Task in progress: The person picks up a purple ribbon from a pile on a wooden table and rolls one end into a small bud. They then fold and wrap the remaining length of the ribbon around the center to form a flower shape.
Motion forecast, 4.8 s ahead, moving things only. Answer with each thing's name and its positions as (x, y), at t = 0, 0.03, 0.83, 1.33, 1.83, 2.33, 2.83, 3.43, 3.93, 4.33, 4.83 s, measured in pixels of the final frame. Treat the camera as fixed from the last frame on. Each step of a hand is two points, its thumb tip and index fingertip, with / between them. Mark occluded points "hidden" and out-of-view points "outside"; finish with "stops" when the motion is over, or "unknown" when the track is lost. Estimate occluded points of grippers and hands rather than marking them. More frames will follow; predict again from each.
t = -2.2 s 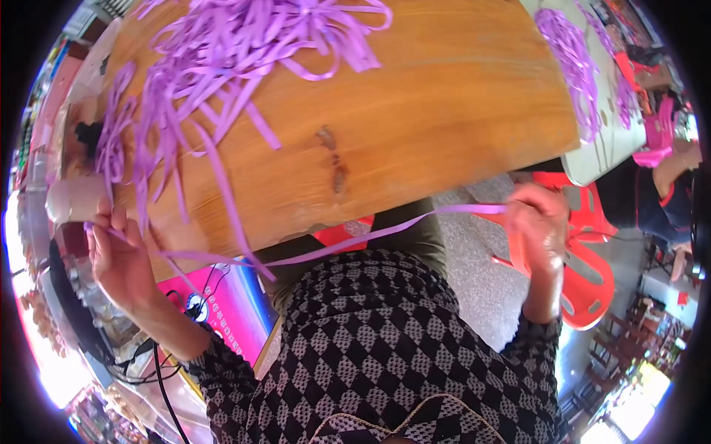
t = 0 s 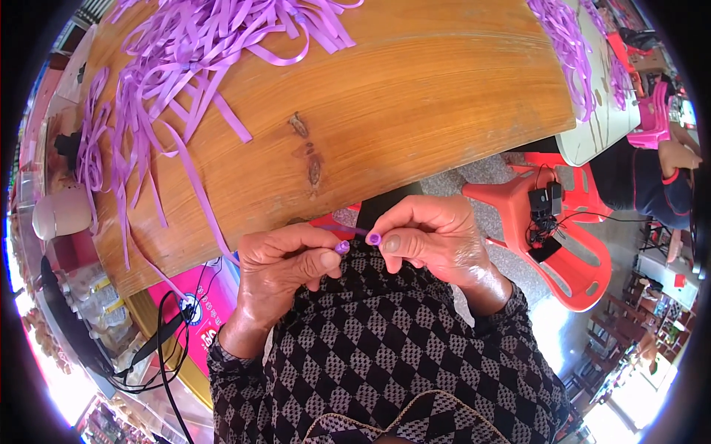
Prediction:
purple ribbon with clasp ends: (347, 230) (347, 231) (351, 241) (351, 242) (350, 242) (347, 244) (341, 232) (344, 246) (353, 217) (340, 217) (333, 240)
left hand: (342, 254)/(333, 249) (342, 256)/(333, 251) (346, 272)/(336, 263) (345, 268)/(343, 256) (338, 261)/(341, 244) (337, 259)/(338, 242) (337, 263)/(335, 248) (331, 263)/(329, 245) (319, 287)/(335, 249) (332, 250)/(328, 229) (327, 255)/(322, 233)
right hand: (384, 236)/(377, 236) (381, 239)/(375, 237) (373, 252)/(374, 251) (367, 260)/(374, 258) (359, 255)/(359, 244) (353, 253)/(357, 244) (352, 259)/(352, 251) (350, 255)/(347, 250) (342, 263)/(351, 251) (337, 245)/(343, 236) (339, 246)/(339, 241)

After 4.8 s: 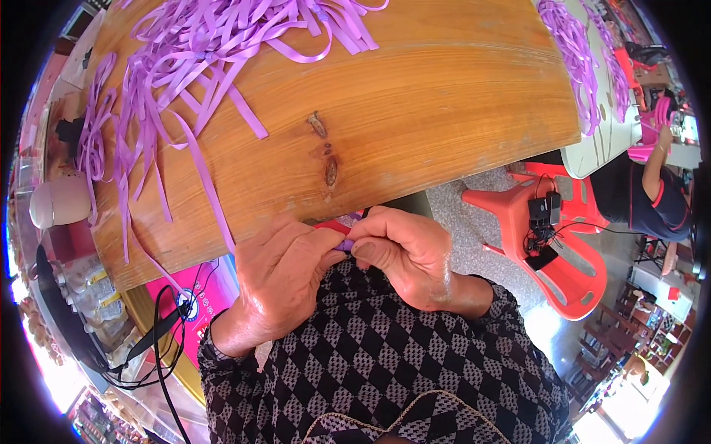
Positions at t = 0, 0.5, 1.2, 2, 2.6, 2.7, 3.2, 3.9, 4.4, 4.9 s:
purple ribbon with clasp ends: (347, 242) (355, 252) (360, 260) (356, 251) (355, 256) (356, 257) (345, 235) (350, 251) (354, 239) (351, 235)
left hand: (339, 256)/(337, 234) (344, 264)/(344, 245) (353, 270)/(349, 249) (348, 256)/(349, 234) (358, 254)/(341, 250) (358, 253)/(344, 250) (327, 239)/(335, 233) (351, 263)/(346, 256) (341, 239)/(354, 244) (343, 249)/(352, 257)
right hand: (352, 248)/(351, 243) (357, 263)/(362, 250) (359, 264)/(367, 249) (363, 267)/(370, 245) (358, 256)/(370, 248) (357, 255)/(370, 249) (354, 240)/(358, 226) (356, 258)/(362, 245) (354, 260)/(360, 224) (357, 269)/(357, 242)

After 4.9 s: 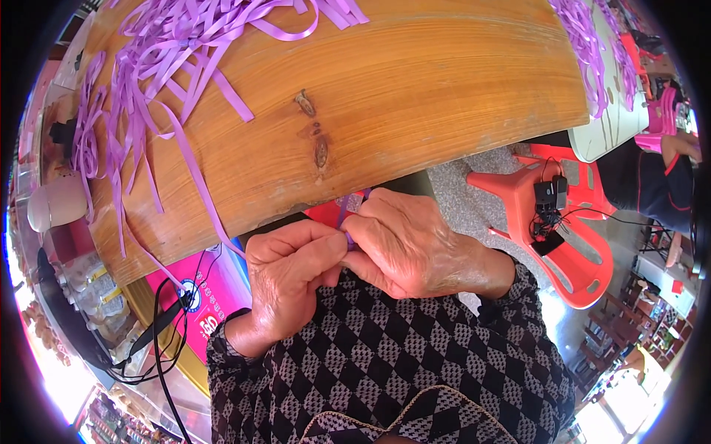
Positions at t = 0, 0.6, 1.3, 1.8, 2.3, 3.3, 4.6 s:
purple ribbon with clasp ends: (345, 220) (342, 211) (351, 249) (361, 271) (349, 252) (349, 266) (340, 254)
left hand: (337, 235)/(347, 243) (339, 236)/(345, 250) (351, 262)/(347, 245) (345, 285)/(354, 261) (348, 259)/(343, 237) (346, 255)/(337, 249) (339, 269)/(323, 251)
right hand: (354, 256)/(352, 227) (353, 256)/(362, 243) (369, 255)/(363, 240) (365, 279)/(373, 270) (355, 258)/(362, 234) (349, 272)/(361, 257) (382, 246)/(371, 233)

